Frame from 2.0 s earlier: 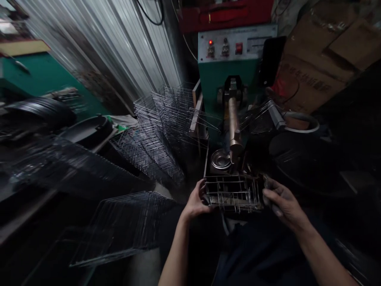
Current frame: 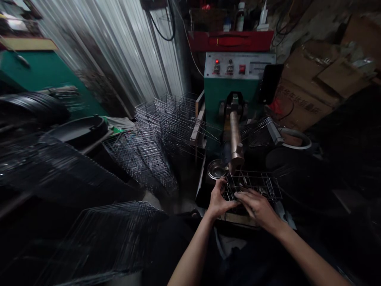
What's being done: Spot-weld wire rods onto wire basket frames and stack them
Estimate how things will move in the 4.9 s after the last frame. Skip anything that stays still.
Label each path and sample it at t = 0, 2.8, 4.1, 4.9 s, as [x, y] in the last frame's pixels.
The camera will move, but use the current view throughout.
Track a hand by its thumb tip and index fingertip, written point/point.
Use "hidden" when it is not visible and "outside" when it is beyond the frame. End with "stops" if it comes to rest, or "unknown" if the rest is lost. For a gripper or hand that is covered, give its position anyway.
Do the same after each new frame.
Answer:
wire basket frame: [250, 189] [240, 176] [242, 179] [236, 177]
left hand: [240, 203]/[228, 184] [232, 181]/[219, 162] [227, 187]/[219, 164] [230, 185]/[221, 166]
right hand: [243, 200]/[232, 195] [241, 177]/[239, 178] [340, 250]/[336, 251] outside/[377, 260]

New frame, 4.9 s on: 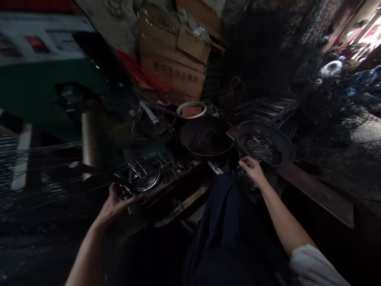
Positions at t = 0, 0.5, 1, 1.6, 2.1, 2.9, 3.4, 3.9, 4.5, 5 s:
wire basket frame: [148, 180] hidden hidden [154, 200] [162, 198] [144, 212] [141, 207] [135, 207] [136, 199] [129, 196]
right hand: [240, 160]/[241, 162] [238, 169]/[240, 168] [238, 176]/[239, 174] [239, 176]/[239, 177] unknown

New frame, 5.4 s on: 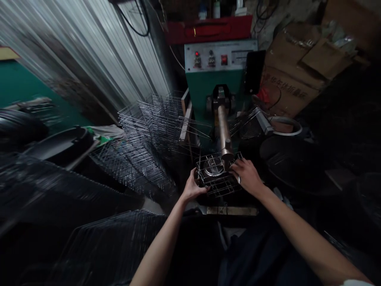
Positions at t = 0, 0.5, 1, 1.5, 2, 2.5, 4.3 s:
wire basket frame: [220, 175] [220, 172] [231, 201] [234, 197] [233, 188] [231, 186] hidden
left hand: [209, 187]/[198, 168] [210, 190]/[199, 167] [208, 215]/[203, 184] [229, 209]/[219, 180] [227, 202]/[217, 175] [225, 193]/[214, 169] unknown
right hand: [231, 170]/[231, 171] [238, 172]/[232, 171] [262, 196]/[264, 196] [237, 206]/[233, 205] [244, 200]/[232, 194] [241, 190]/[228, 186] [279, 201]/[279, 196]

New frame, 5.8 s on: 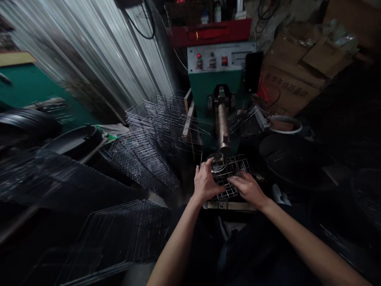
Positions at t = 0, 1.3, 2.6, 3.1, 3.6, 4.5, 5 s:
wire basket frame: [227, 178] [222, 167] [220, 170] [224, 202] [231, 186] [226, 173] [223, 167]
left hand: [224, 186]/[214, 159] [217, 167]/[209, 142] [207, 190]/[198, 165] [215, 210]/[207, 173] [225, 197]/[218, 159] [222, 176]/[213, 143] [220, 167]/[213, 137]
right hand: [237, 183]/[226, 180] [230, 163]/[230, 163] [255, 186]/[251, 180] [226, 210]/[223, 211] [239, 195]/[227, 190] [230, 172]/[232, 171] [230, 162]/[231, 164]

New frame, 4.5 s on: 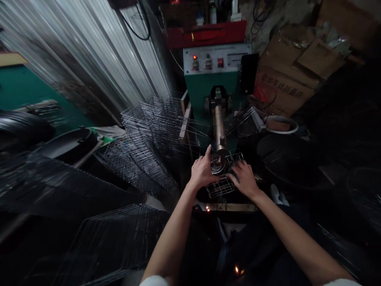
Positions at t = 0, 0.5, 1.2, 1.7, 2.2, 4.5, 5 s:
wire basket frame: [224, 175] [221, 169] [222, 167] [224, 167] [233, 167] hidden hidden
left hand: [219, 178]/[210, 145] [217, 169]/[210, 139] [203, 151]/[201, 153] [209, 178]/[208, 181] [222, 170]/[218, 172] [177, 134]/[180, 133] unknown
right hand: [228, 174]/[229, 173] [228, 164]/[228, 165] [230, 144]/[231, 146] [243, 148]/[245, 149] [245, 151]/[245, 151] [265, 142]/[264, 139] [263, 123]/[261, 119]

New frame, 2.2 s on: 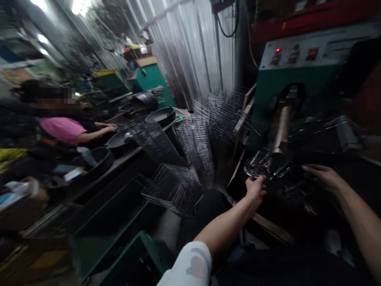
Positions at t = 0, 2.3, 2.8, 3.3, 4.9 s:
wire basket frame: hidden [262, 218] [262, 218] [270, 254] [271, 262]
thin bent wire rod: hidden hidden [331, 129] outside hidden
left hand: [266, 175]/[260, 176] [234, 126]/[236, 126] unknown
right hand: [304, 168]/[304, 167] [345, 168]/[344, 163] [354, 142]/[351, 136] outside [310, 275]/[305, 251]

